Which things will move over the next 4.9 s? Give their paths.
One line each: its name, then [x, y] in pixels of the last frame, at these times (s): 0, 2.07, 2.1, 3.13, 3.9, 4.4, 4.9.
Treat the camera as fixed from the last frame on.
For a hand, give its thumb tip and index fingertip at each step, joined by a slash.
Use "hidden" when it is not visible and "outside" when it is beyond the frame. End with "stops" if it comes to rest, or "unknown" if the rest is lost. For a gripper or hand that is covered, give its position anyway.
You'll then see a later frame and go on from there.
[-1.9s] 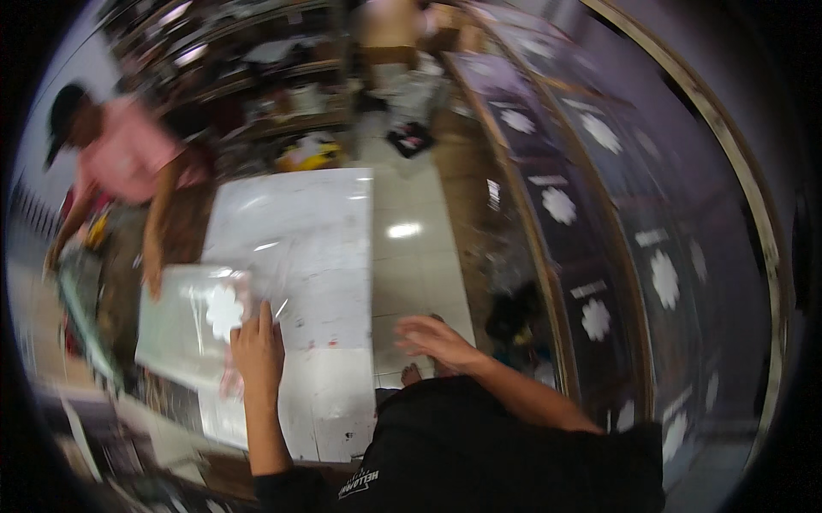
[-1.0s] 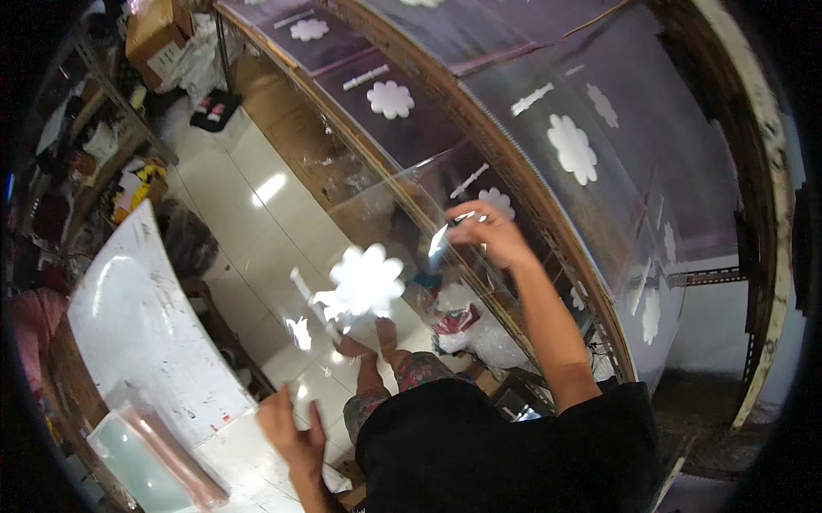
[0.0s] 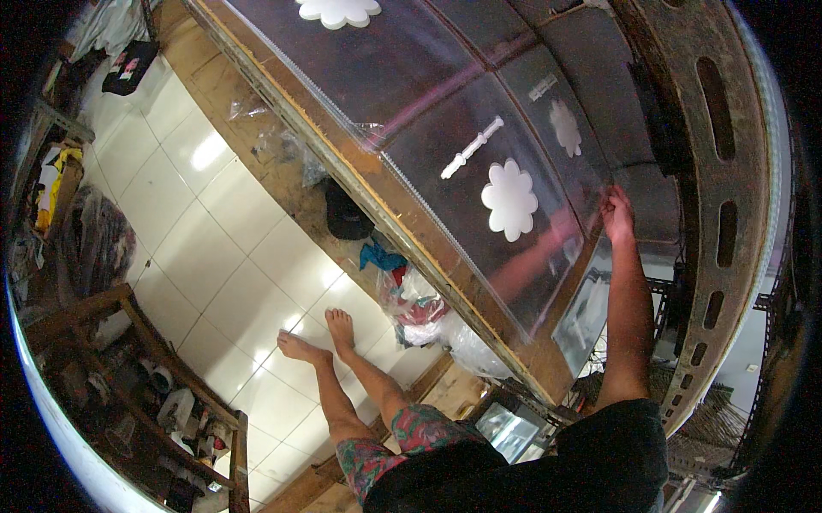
right hand: [609, 198]/[612, 186] [246, 429]/[232, 415] [237, 427]/[222, 412] [254, 388]/[246, 369] [261, 464]/[246, 441] outside [438, 393]/[401, 361]

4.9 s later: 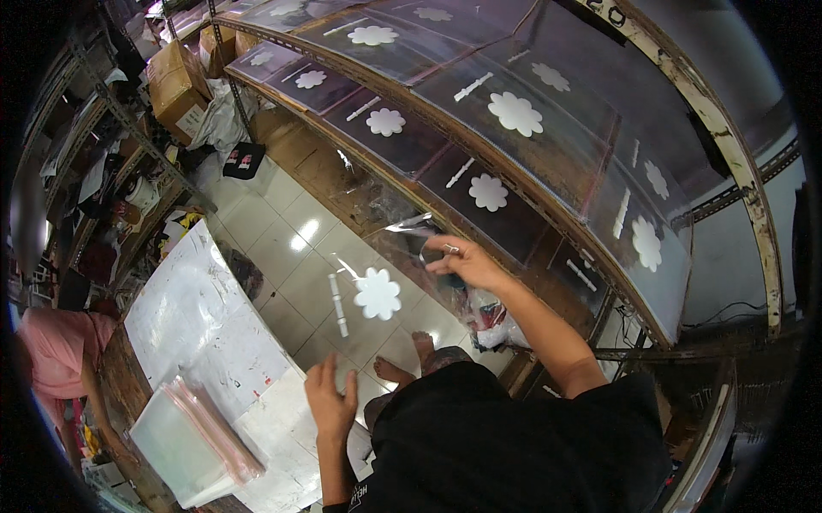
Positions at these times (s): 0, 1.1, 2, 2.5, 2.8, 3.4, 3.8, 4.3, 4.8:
clear plastic bag with white flower print: [376, 294] [479, 198] [483, 199] [486, 195] stops
left hand: [352, 375]/[332, 356] [322, 392]/[299, 382] [321, 392]/[299, 383] [321, 389]/[300, 381] [321, 388]/[299, 380] [325, 405]/[315, 395] [294, 458]/[285, 451] [249, 480]/[237, 478] [191, 497]/[169, 507]
right hand: [448, 261]/[428, 243] [547, 227]/[546, 223] [549, 224]/[550, 221] [537, 236]/[539, 233] [535, 235]/[535, 233] [413, 265]/[407, 258] [373, 286]/[370, 283] [392, 307]/[390, 304] [394, 319]/[391, 317]

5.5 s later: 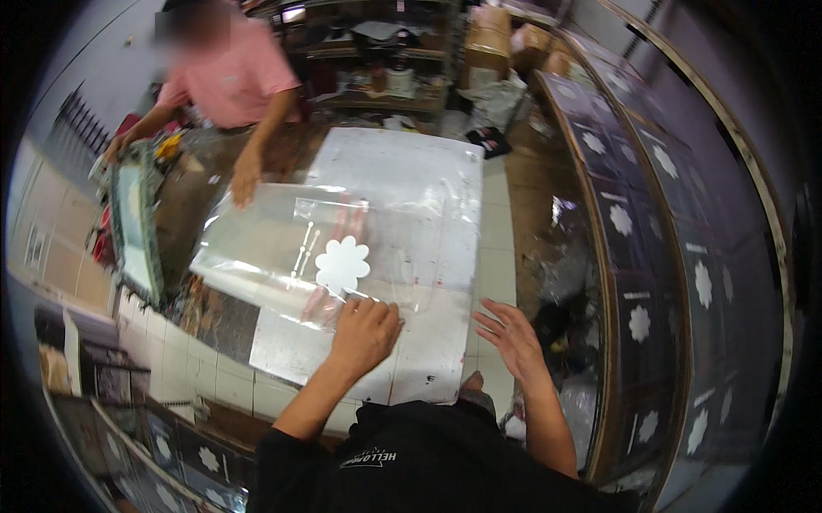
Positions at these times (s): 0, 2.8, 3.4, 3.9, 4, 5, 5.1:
clear plastic bag with white flower print: [342, 264] [642, 427] stops
clear plastic bag with white flower print: hidden hidden hidden [156, 223] [156, 223] [205, 210] [221, 216]
left hand: [398, 324]/[395, 310] [441, 347]/[440, 324] [467, 358]/[468, 344] [344, 360]/[342, 348] [305, 348]/[300, 337] [222, 267]/[207, 244] [229, 268]/[226, 256]
right hand: [507, 326]/[496, 305] [670, 408]/[673, 403] [541, 400]/[539, 393] [487, 353]/[485, 344] [480, 351]/[478, 343] [472, 362]/[470, 355] [471, 364]/[469, 358]

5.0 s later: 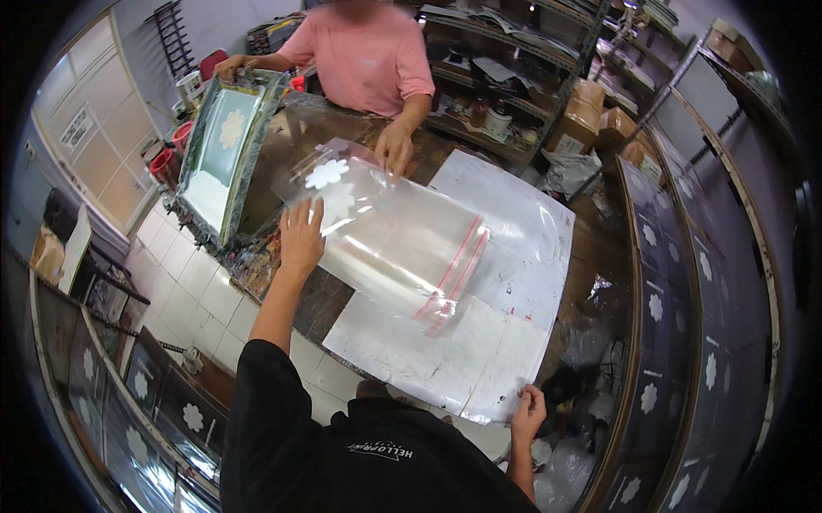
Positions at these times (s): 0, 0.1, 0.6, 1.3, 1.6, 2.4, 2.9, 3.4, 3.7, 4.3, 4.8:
clear plastic bag with white flower print: [327, 174] [345, 188] [452, 314] [616, 455] hidden hidden hidden hidden hidden hidden hidden
left hand: [322, 238]/[318, 208] [333, 241]/[334, 229] [453, 381]/[477, 362] [527, 438]/[561, 425] [547, 451]/[571, 444] [545, 498]/[556, 496] [539, 497]/[549, 496] [535, 500]/[542, 499] [529, 495]/[536, 493] [497, 467]/[509, 466] [407, 404]/[420, 395]
right hand: [527, 395]/[526, 388] [526, 397]/[525, 390] [527, 387]/[518, 363] [691, 468]/[697, 445] unknown

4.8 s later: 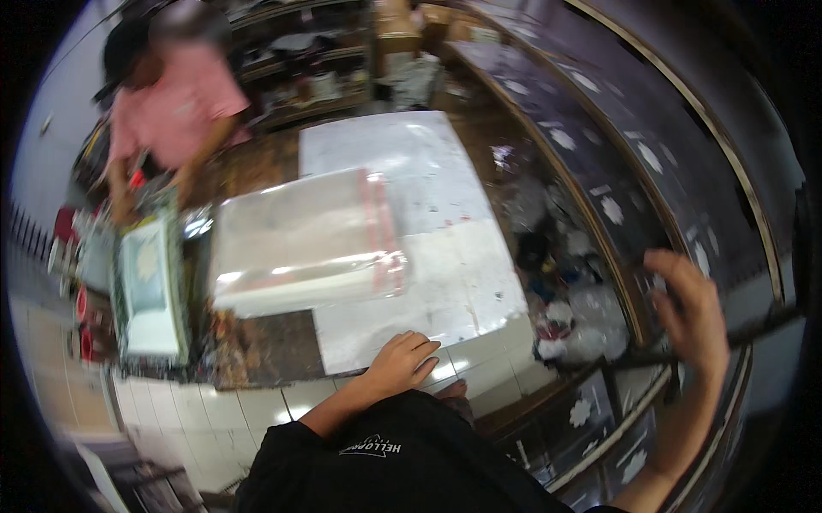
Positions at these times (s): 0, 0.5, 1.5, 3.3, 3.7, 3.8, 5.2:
clear plastic bag with white flower print: hidden hidden hidden [226, 249] [303, 266] [344, 281] [695, 480]
left hand: [436, 361]/[439, 345] [374, 361]/[367, 335] [381, 352]/[374, 325] [259, 303]/[240, 270] [357, 327]/[363, 303] [397, 346]/[409, 322] [527, 388]/[552, 371]
right hand: [662, 302]/[660, 266] [534, 333]/[531, 328] [486, 391]/[486, 387] [479, 395]/[478, 391] [496, 371]/[496, 367] [496, 365]/[500, 339] unknown

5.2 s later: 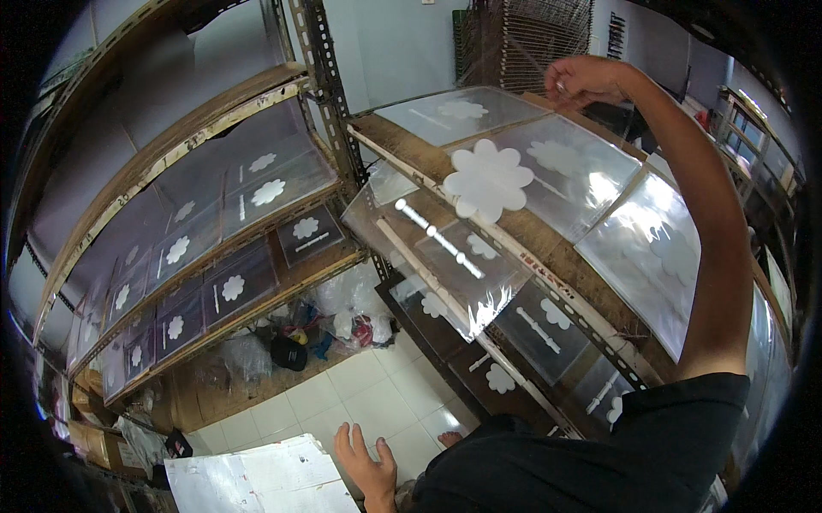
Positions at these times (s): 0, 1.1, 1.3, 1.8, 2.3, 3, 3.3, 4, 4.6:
clear plastic bag with white flower print: [488, 181] [554, 171] [554, 171] [553, 167] [553, 162] hidden hidden hidden [662, 326]
left hand: [380, 444]/[357, 429] [406, 426]/[391, 412] [406, 427]/[392, 413] [408, 436]/[394, 422] [411, 447]/[395, 433] outside outside outside outside
right hand: [561, 97]/[548, 93] [592, 130]/[590, 131] [592, 133]/[589, 134] [597, 135]/[598, 136] [595, 133]/[593, 131] [383, 134]/[370, 131] [285, 483]/[271, 486] [418, 511]/[413, 509] outside

